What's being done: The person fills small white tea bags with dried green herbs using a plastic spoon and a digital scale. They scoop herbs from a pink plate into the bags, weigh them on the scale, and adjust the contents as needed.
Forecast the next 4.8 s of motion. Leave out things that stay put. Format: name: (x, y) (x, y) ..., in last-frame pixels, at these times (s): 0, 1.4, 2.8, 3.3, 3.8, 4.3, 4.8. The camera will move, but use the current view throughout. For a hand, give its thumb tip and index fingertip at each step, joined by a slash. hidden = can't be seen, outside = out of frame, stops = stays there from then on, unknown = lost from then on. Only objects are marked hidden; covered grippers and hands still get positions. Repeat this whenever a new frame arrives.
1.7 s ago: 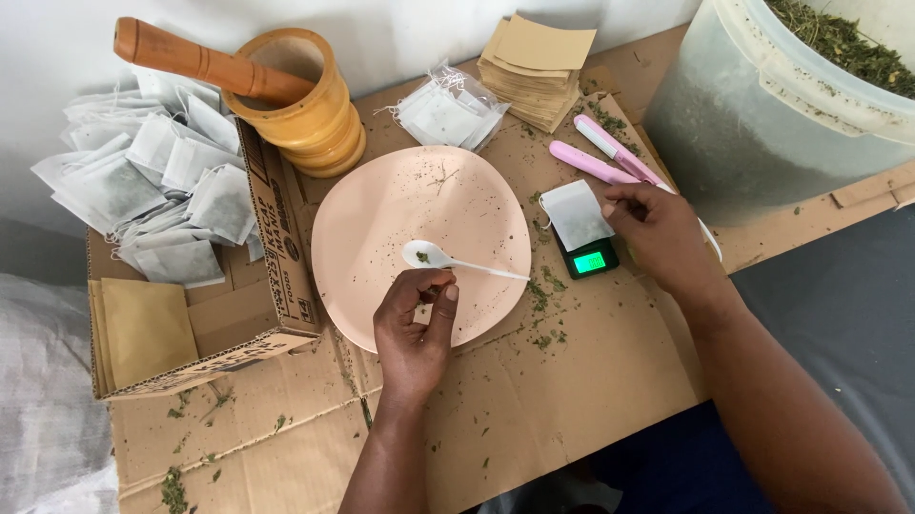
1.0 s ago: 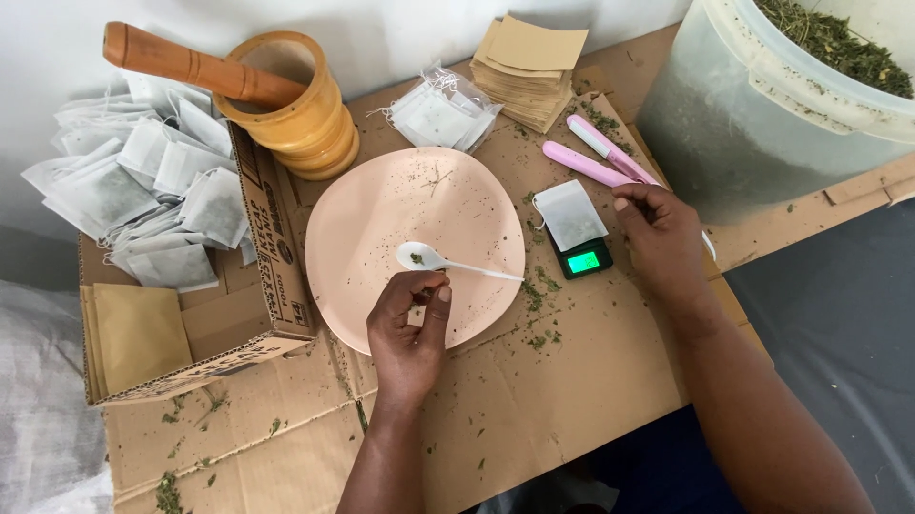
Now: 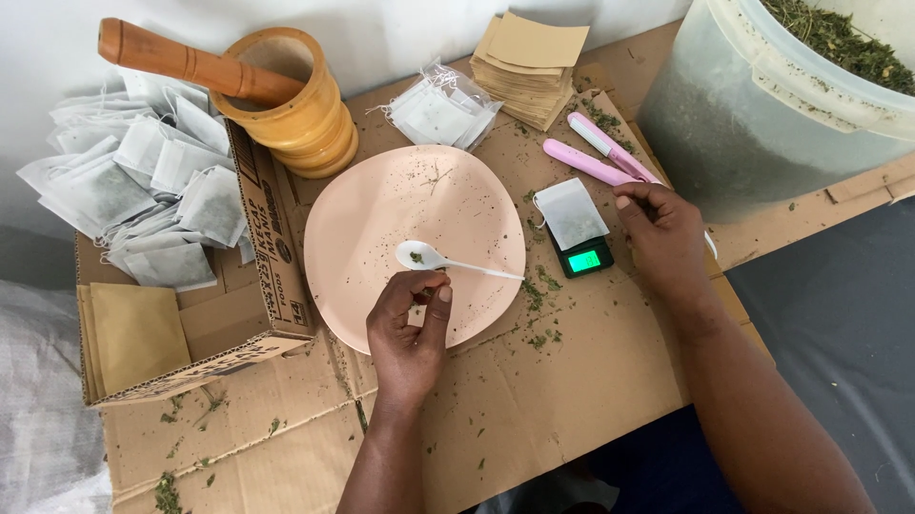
white drawstring tea bag: (572, 213) (568, 215) (361, 260) (383, 264) (396, 269) (396, 268) (418, 253)
white plastic spoon: (452, 263) (452, 263) (450, 252) (439, 214) (437, 242) stops
left hand: (440, 286)/(443, 277) (434, 286)/(436, 278) (345, 270)/(347, 270) (361, 271)/(363, 276) (373, 273)/(377, 271) (389, 299)/(369, 239) (391, 286)/(382, 254)
right hand: (623, 202)/(616, 194) (583, 188)/(578, 173) (469, 257)/(467, 252) (475, 213)/(461, 207) (472, 234)/(460, 230) (466, 242)/(458, 241) (477, 237)/(463, 234)

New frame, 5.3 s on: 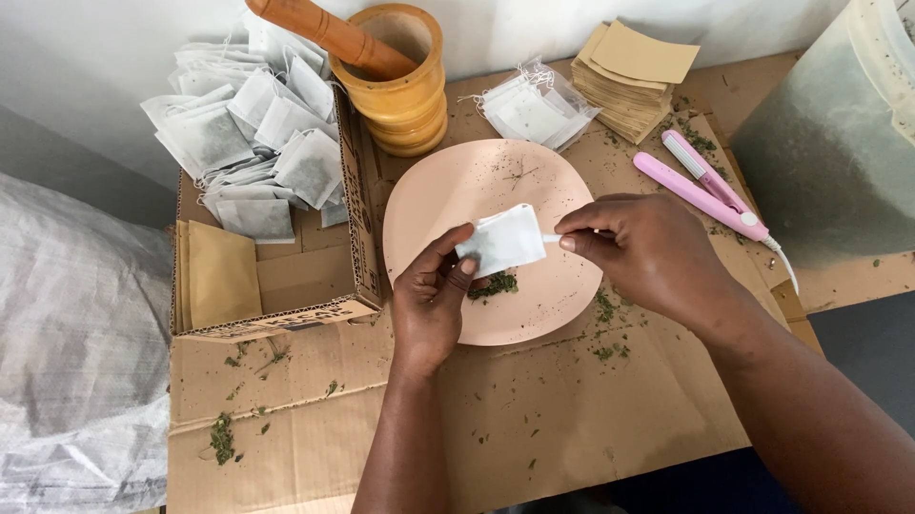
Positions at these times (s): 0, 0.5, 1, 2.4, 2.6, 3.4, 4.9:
white drawstring tea bag: (503, 241) (495, 244) (491, 246) (460, 234) (428, 229) (443, 247) (493, 255)
white plastic spoon: (550, 238) (545, 243) (542, 248) (568, 233) (560, 240) (529, 262) (544, 261)
left hand: (468, 264)/(466, 229) (466, 261)/(464, 227) (463, 260)/(457, 225) (432, 253)/(417, 217) (429, 255)/(402, 210) (431, 250)/(428, 231) (489, 257)/(488, 253)
right hand: (569, 235)/(556, 230) (565, 244)/(552, 238) (562, 249)/(548, 241) (592, 236)/(582, 225) (583, 244)/(569, 235) (508, 269)/(498, 246) (698, 246)/(668, 238)

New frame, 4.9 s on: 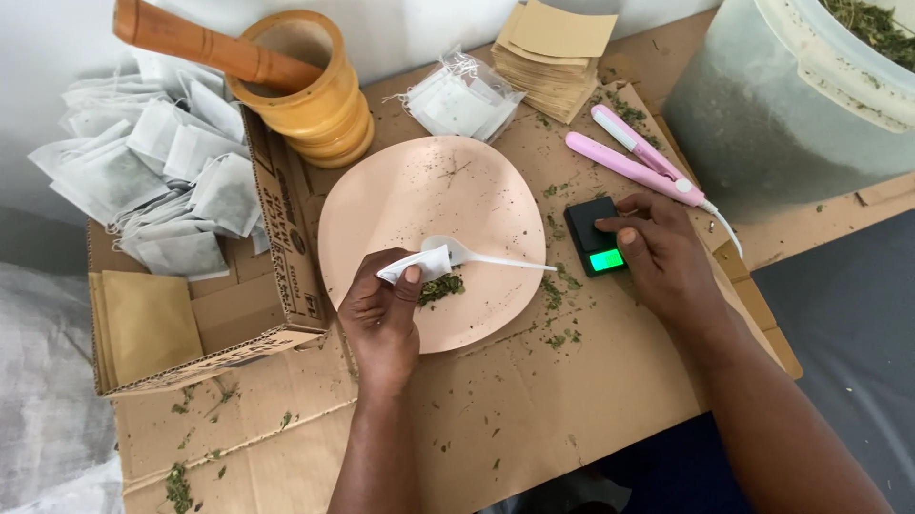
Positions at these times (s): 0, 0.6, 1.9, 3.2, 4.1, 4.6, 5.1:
white drawstring tea bag: (419, 264) (423, 267) (425, 265) (501, 266) (610, 207) stops
left hand: (415, 267)/(414, 263) (419, 268)/(420, 262) (422, 265)/(423, 259) (495, 269)/(495, 263) (493, 267)/(490, 254) (443, 271)/(444, 259) (435, 278)/(430, 263)
right hand: (626, 224)/(601, 219) (629, 220)/(603, 219) (672, 217)/(630, 247) (606, 254)/(601, 229) (631, 218)/(635, 194) (633, 219)/(637, 199) (640, 205)/(640, 195)

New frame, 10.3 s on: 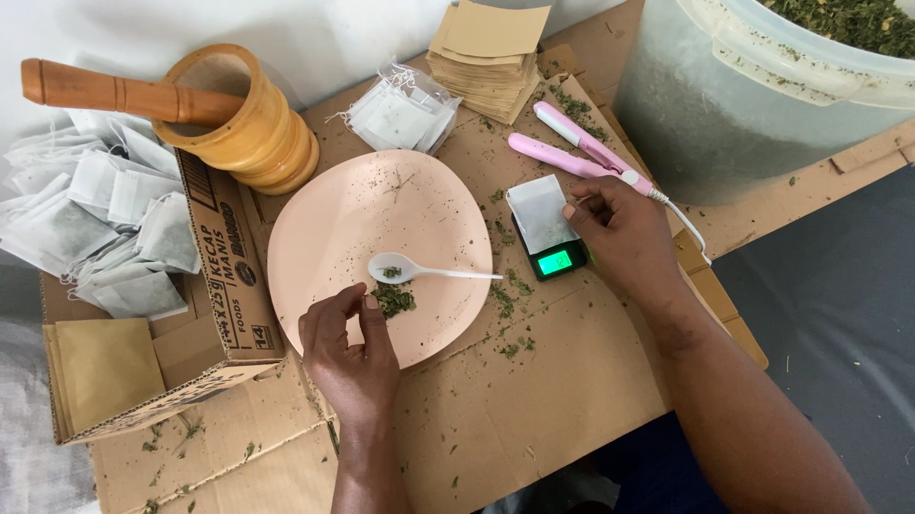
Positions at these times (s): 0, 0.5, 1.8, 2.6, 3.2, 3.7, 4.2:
white drawstring tea bag: (543, 213) (544, 214) (322, 286) (339, 302) (364, 309) stops
white plastic spoon: (427, 270) (427, 270) (398, 283) (399, 249) (351, 263) (340, 267) (339, 266)
left hand: (362, 299)/(359, 288) (362, 300)/(362, 290) (318, 292)/(294, 274) (316, 302)/(319, 300) (328, 321)/(343, 304) stops
right hand: (576, 204)/(573, 191) (575, 211)/(571, 193) (394, 286)/(384, 268) (424, 244)/(417, 238) (404, 237)/(374, 247) (401, 233)/(370, 249) (409, 234)/(376, 243)

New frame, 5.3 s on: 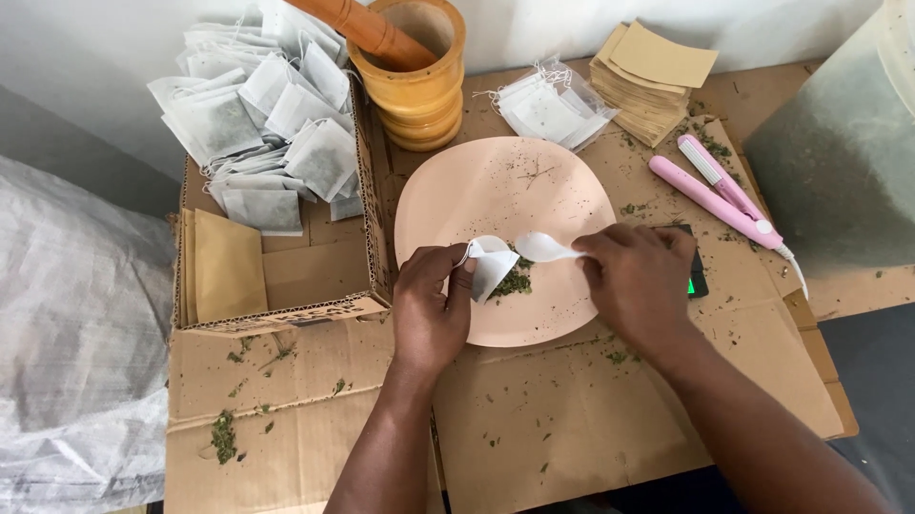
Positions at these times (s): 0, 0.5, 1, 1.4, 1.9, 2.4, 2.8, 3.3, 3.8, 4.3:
white drawstring tea bag: (490, 267) (493, 267) (491, 266) (490, 263) (500, 253) (495, 261) (498, 267) (530, 281) (719, 218) (688, 229)
left hand: (467, 258)/(475, 255) (474, 259)/(480, 256) (470, 259)/(477, 254) (473, 259)/(484, 249) (478, 258)/(489, 248) (480, 264)/(489, 252) (492, 265)/(497, 255) (523, 293)/(525, 279) (496, 268)/(496, 252) (496, 267)/(496, 251)
right hand: (587, 261)/(576, 250) (519, 263)/(505, 234) (556, 222)/(544, 206) (512, 260)/(498, 247) (520, 243)/(509, 232) (521, 248)/(512, 236) (527, 261)/(519, 256) (567, 279)/(554, 271) (752, 227)/(757, 215) (719, 231)/(716, 222)

